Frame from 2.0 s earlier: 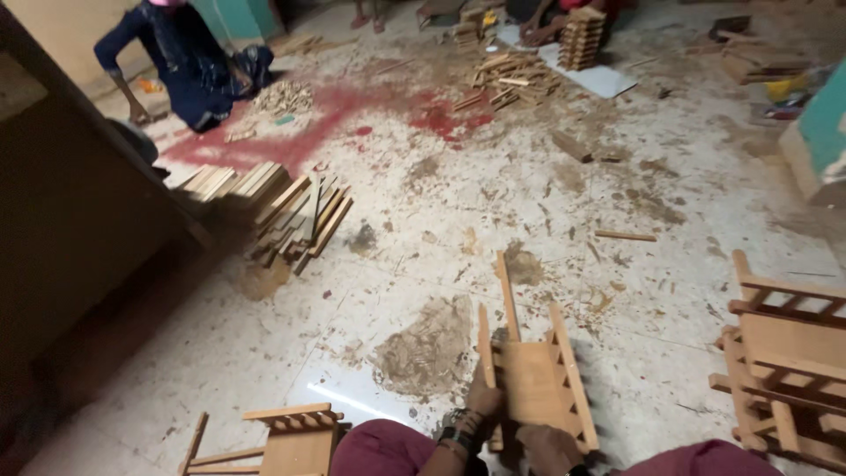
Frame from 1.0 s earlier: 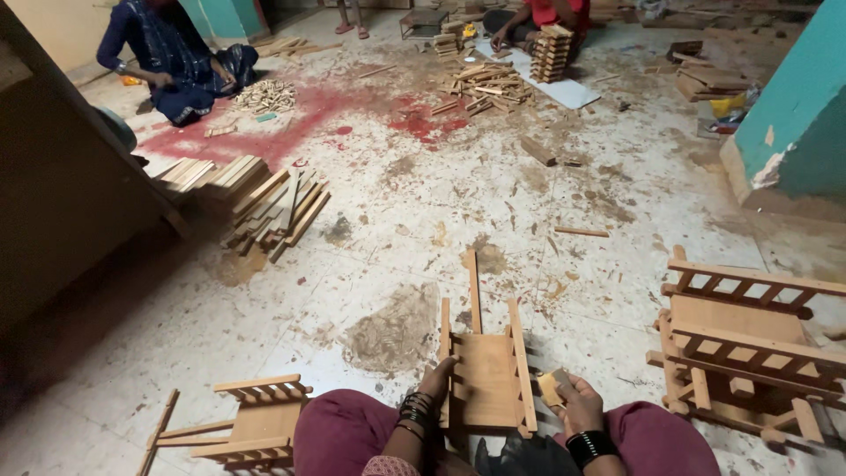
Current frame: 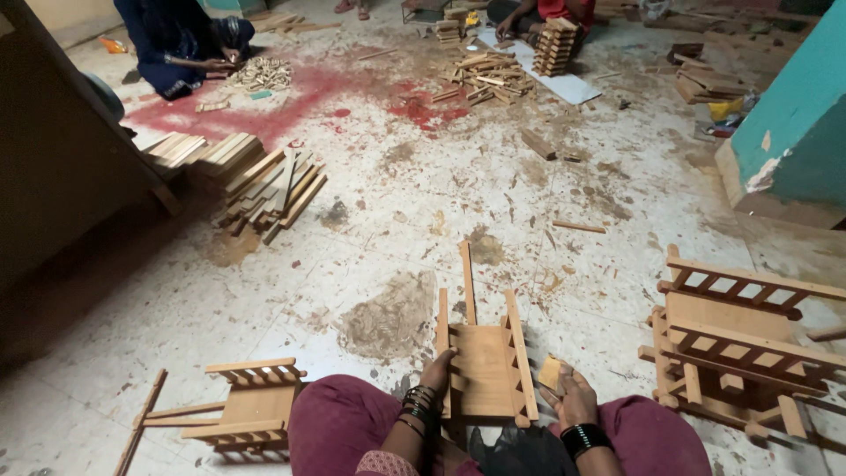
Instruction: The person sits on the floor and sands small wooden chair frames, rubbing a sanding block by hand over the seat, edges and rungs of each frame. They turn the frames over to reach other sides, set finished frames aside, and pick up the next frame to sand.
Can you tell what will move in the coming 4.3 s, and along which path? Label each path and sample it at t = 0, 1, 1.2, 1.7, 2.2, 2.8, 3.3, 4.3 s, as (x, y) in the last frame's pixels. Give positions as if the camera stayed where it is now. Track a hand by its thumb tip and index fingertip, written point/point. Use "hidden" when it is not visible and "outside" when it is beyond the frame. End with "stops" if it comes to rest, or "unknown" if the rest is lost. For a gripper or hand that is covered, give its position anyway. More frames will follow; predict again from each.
small wooden frame with rails and one long pole: (481, 368) (492, 363) (493, 365) (486, 374) (489, 372) (479, 361) (489, 367) (499, 359)
small yellowish sanding block: (553, 374) (558, 375) (558, 377) (561, 389) (565, 401) (535, 318) (504, 285) (526, 338)
left hand: (459, 339)/(466, 348) (453, 339)/(456, 353) (460, 349)/(456, 354) (460, 353)/(466, 352) (461, 361)/(458, 348) (465, 351)/(461, 335) (483, 362)/(476, 345) (500, 356)/(472, 322)
right hand: (562, 362)/(555, 355) (552, 371)/(562, 347) (558, 367)/(553, 352) (554, 409)/(552, 377) (558, 397)/(559, 390) (534, 318)/(524, 304) (494, 297)/(492, 286) (525, 349)/(517, 330)

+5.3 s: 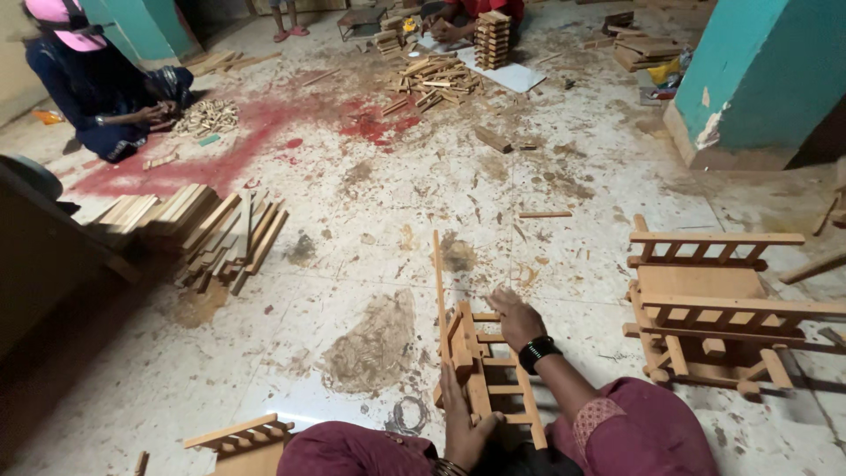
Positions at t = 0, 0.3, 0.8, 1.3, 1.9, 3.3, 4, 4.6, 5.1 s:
small yellowish sanding block: (494, 303) (508, 354) (533, 375) (523, 353) (512, 328) (503, 415) (476, 341) (478, 328) (478, 359)
left hand: (501, 413)/(445, 363) (498, 408)/(445, 365) (480, 395)/(447, 356) (492, 406)/(447, 361) (493, 403)/(448, 360) (486, 406)/(448, 364) (492, 421)/(451, 369) (491, 416)/(450, 369) (488, 409)/(449, 365)
right hand: (501, 306)/(480, 287) (515, 374)/(501, 350) (543, 389)/(532, 369) (496, 350)/(479, 329) (522, 338)/(511, 323) (520, 439)/(499, 412) (489, 352)/(472, 336) (485, 351)/(475, 330) outside/(492, 473)

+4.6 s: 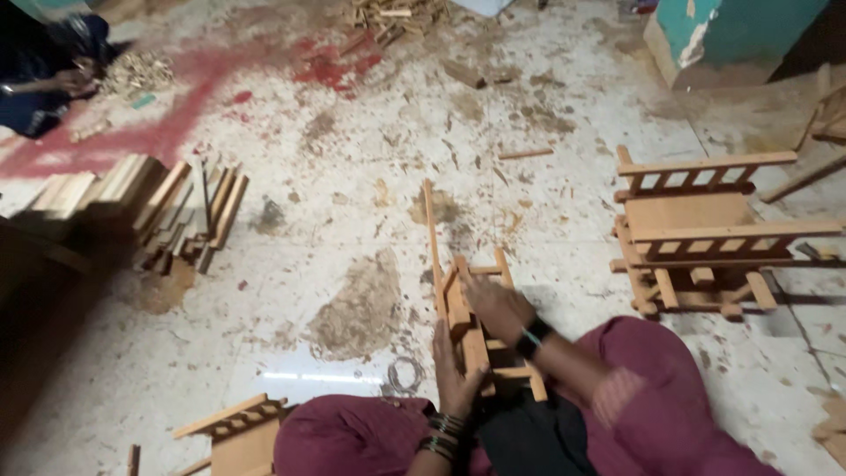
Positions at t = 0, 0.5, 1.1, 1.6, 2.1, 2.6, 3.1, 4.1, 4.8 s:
small wooden frame with rails and one long pole: (478, 327) (483, 321) (480, 315) (480, 314) (476, 307) (473, 320) (476, 324) (476, 308) (471, 311)
small yellowish sanding block: (467, 278) (470, 309) (476, 354) (492, 372) (497, 356) (501, 344) (506, 351) hidden (495, 330)
left hand: (488, 362)/(442, 322) (484, 357)/(441, 318) (474, 356)/(443, 315) (477, 355)/(442, 316) (470, 346)/(448, 312) (388, 201)/(364, 126) outside (503, 391)/(456, 334) (472, 370)/(456, 329)
right hand: (476, 300)/(464, 280) (508, 423)/(493, 414) (498, 373)/(481, 366) (521, 384)/(498, 364) (498, 379)/(488, 376) (520, 345)/(513, 335) (524, 353)/(517, 344) (474, 340)/(451, 324) (512, 347)/(496, 326)

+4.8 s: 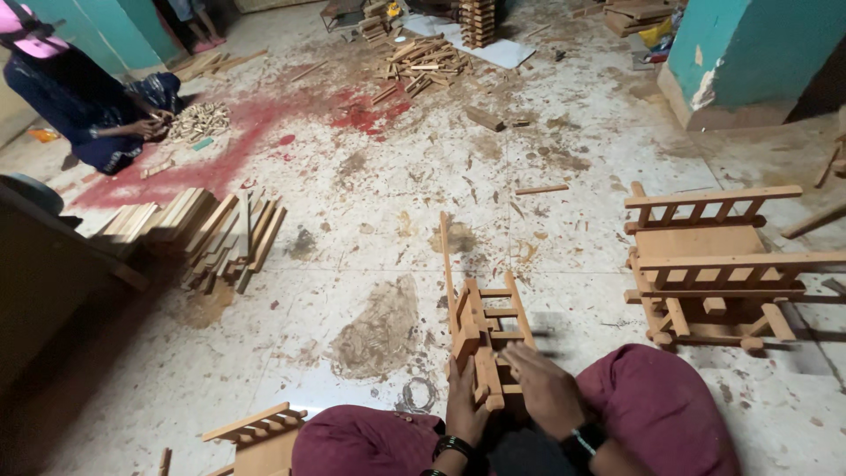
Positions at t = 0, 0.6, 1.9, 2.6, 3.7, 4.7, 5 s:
small wooden frame with rails and one long pole: (485, 338) (484, 341) (489, 346) (489, 349) (493, 352) stops
small yellowish sanding block: (505, 354) (496, 337) hidden (520, 405) (536, 378) (542, 409) (545, 325)
left hand: (485, 398)/(470, 355) (487, 407)/(471, 356) (483, 402)/(467, 358) (493, 418)/(453, 361) (493, 422)/(451, 362) (496, 425)/(482, 361) (488, 422)/(478, 360)
right hand: (522, 372)/(507, 350) (507, 349)/(493, 335) (511, 417)/(494, 408) (533, 422)/(517, 415) (541, 392)/(528, 380) (561, 439)/(542, 413) (564, 336)/(548, 321)

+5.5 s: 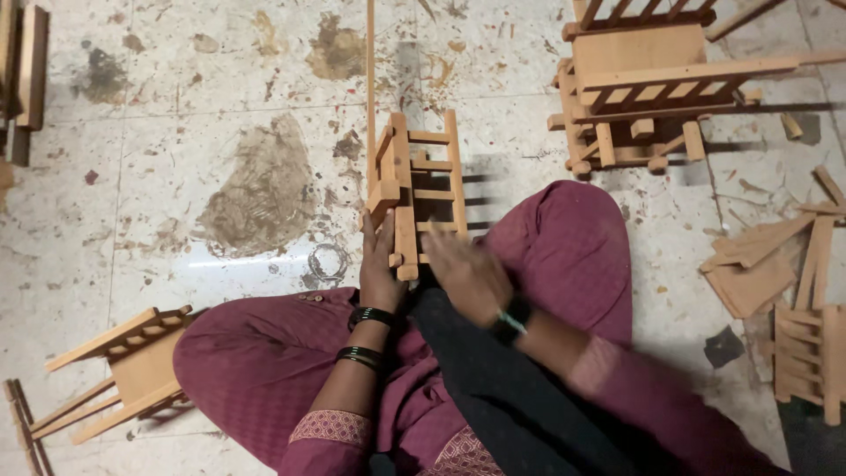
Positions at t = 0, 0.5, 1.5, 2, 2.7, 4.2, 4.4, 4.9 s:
small wooden frame with rails and one long pole: (412, 193) (412, 195) (424, 197) (406, 178) (390, 195) (395, 195) (401, 193) (390, 188)
small yellowish sanding block: (434, 237) (448, 123) (481, 197) (478, 161) (462, 175) (441, 164) (430, 167) (400, 175)
left hand: (401, 263)/(389, 209) (401, 266)/(380, 207) (381, 194)/(384, 212) (351, 195)/(368, 186) (363, 202)/(361, 205) (335, 195)/(372, 211) stops
right hand: (449, 263)/(430, 234) (448, 131)/(435, 117) (493, 197)/(483, 188) (478, 149)/(471, 143) (461, 174)/(457, 170) (440, 155)/(434, 151) (364, 197)/(356, 192) (406, 173)/(401, 165)

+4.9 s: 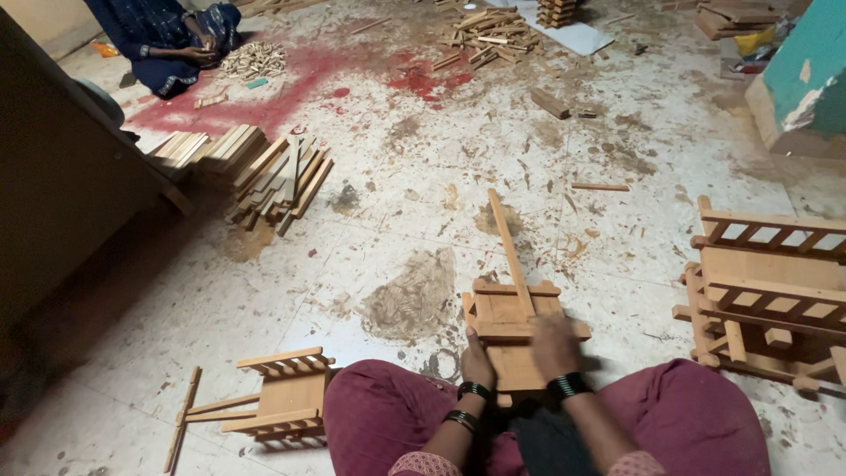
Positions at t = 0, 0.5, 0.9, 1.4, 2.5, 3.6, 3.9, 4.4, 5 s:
small wooden frame with rails and one long pole: (518, 333) (515, 336) (524, 345) (516, 343) (520, 340) (566, 310) (559, 322) (563, 328) (561, 329)
small yellowish sanding block: (532, 323) (503, 321) (574, 312) (517, 359) (552, 326) hidden hidden hidden hidden
left hand: (467, 323)/(492, 352) (463, 327)/(494, 342) (465, 328)/(489, 344) (476, 338)/(491, 355) (505, 375)/(498, 357) (571, 347)/(569, 350) (573, 353)/(566, 364) (581, 359)/(569, 368) (577, 360)/(568, 368)
right hand: (537, 324)/(533, 317) (511, 320)/(499, 317) (577, 314)/(568, 310) (527, 362)/(517, 354) (556, 332)/(555, 327) (651, 331)/(657, 322) (641, 344)/(647, 336) (629, 355)/(633, 344) (620, 361)/(624, 349)

